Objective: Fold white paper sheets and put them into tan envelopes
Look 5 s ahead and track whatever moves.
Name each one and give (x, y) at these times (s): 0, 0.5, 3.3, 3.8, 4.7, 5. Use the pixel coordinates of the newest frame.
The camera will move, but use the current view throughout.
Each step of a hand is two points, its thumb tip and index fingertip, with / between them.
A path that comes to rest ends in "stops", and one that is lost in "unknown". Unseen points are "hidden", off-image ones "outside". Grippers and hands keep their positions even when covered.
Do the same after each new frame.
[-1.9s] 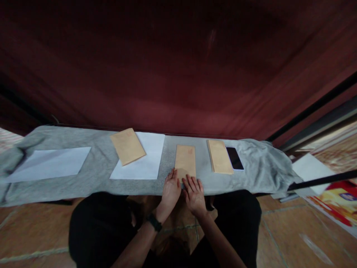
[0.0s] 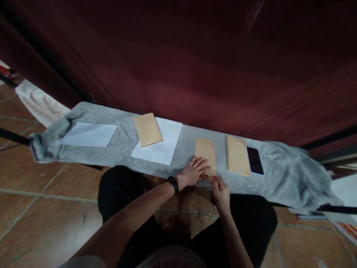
tan envelope: (206, 156) (205, 154) (238, 155) stops
left hand: (206, 177)/(211, 168) (206, 171)/(210, 164) (189, 174)/(195, 168) (190, 174)/(195, 168) (166, 157)/(168, 156) (165, 154)/(167, 154)
right hand: (212, 178)/(209, 177) (204, 185)/(206, 173) (241, 167)/(243, 172) (241, 170)/(240, 173) (204, 169)/(201, 166) (201, 166)/(201, 164)

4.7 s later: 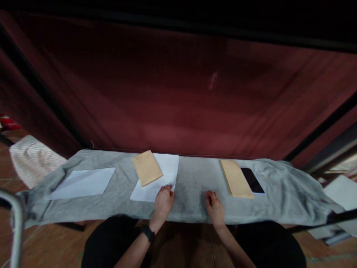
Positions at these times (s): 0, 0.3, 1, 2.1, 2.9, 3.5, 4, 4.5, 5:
white paper sheet: (160, 180) (159, 180) (189, 181) (202, 182) stops
left hand: (169, 192)/(171, 191) (168, 189)/(170, 189) (184, 188)/(185, 180) (198, 196)/(198, 184) (184, 182)/(187, 174) (184, 182)/(188, 179) (198, 186)/(197, 175) (199, 187)/(195, 176) (195, 186)/(195, 175)
right hand: (209, 198)/(206, 196) (206, 196)/(205, 193) (201, 182)/(201, 184) (212, 185)/(212, 177) (211, 185)/(212, 177) (199, 180)/(198, 173) (198, 174)/(197, 168) (206, 169)/(208, 163) (209, 191)/(211, 182)

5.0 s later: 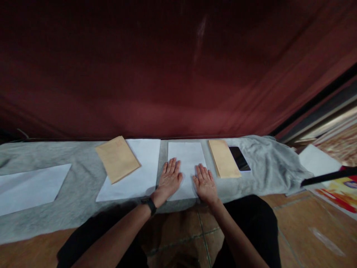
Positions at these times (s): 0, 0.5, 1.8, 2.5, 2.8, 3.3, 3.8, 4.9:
white paper sheet: (187, 169) (187, 169) (187, 170) (188, 171) (188, 170) (187, 170) (187, 170) (187, 178)
left hand: (180, 174)/(179, 162) (185, 185)/(179, 171) (189, 179)/(186, 165) (189, 180)/(186, 166) (189, 180)/(186, 167) (180, 181)/(176, 168) unknown
right hand: (195, 178)/(197, 167) (196, 179)/(198, 168) (179, 153)/(175, 147) (171, 151)/(168, 146) (183, 158)/(180, 152) (202, 183)/(202, 170) (204, 200)/(205, 185) (210, 192)/(207, 181)

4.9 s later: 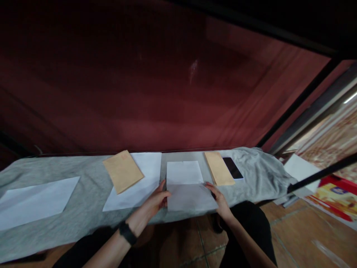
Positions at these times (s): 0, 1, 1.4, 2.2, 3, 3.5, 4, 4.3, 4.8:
white paper sheet: (187, 185) (184, 173) stops
left hand: (172, 196)/(170, 183) (169, 180)/(168, 185) (168, 180)/(167, 178) (187, 189)/(187, 178) (189, 192)/(188, 182) (189, 192)/(189, 183) (186, 189)/(188, 179) (182, 187)/(186, 176) (185, 178)/(187, 170)
right hand: (209, 198)/(205, 188) (202, 178)/(201, 173) (202, 178)/(201, 172) (181, 174)/(178, 167) (170, 172)/(167, 169) (179, 172)/(178, 165) (188, 183)/(187, 174) (187, 192)/(184, 182) (187, 193)/(183, 185)

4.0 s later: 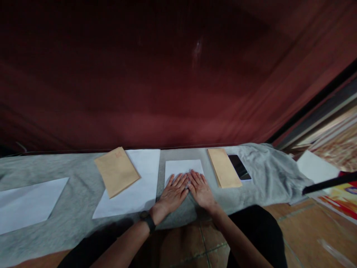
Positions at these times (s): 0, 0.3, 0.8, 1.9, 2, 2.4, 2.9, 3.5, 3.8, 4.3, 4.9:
left hand: (186, 192)/(189, 180) (182, 189)/(186, 177) (186, 179)/(188, 170) (190, 203)/(188, 185) (190, 204)/(188, 187) (191, 204)/(189, 186) (190, 202)/(189, 186) (189, 202)/(189, 185) (188, 200)/(188, 183) (178, 189)/(180, 175) (172, 181)/(171, 169)
right hand: (189, 185)/(188, 175) (188, 195)/(184, 184) (187, 197)/(184, 187) (190, 188)/(187, 178) (187, 187)/(184, 176) (193, 182)/(194, 170) (186, 178)/(186, 168) (192, 170)/(193, 161) (192, 175)/(193, 165) (184, 196)/(182, 183) (184, 195)/(182, 183)

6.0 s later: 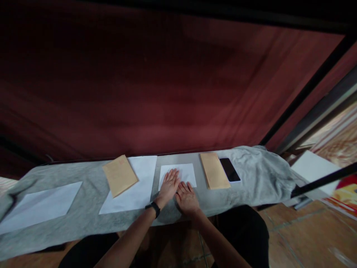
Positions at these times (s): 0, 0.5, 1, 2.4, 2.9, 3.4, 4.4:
left hand: (177, 180)/(178, 171) (174, 194)/(175, 183) (179, 198)/(180, 186) (173, 196)/(177, 185) (177, 179)/(177, 171) (173, 176)/(170, 169) (179, 200)/(181, 188)
right hand: (176, 195)/(175, 186) (177, 192)/(175, 184) (182, 177)/(181, 169) (176, 197)/(175, 186) (175, 197)/(174, 188) (175, 197)/(174, 188) (187, 173)/(189, 165)

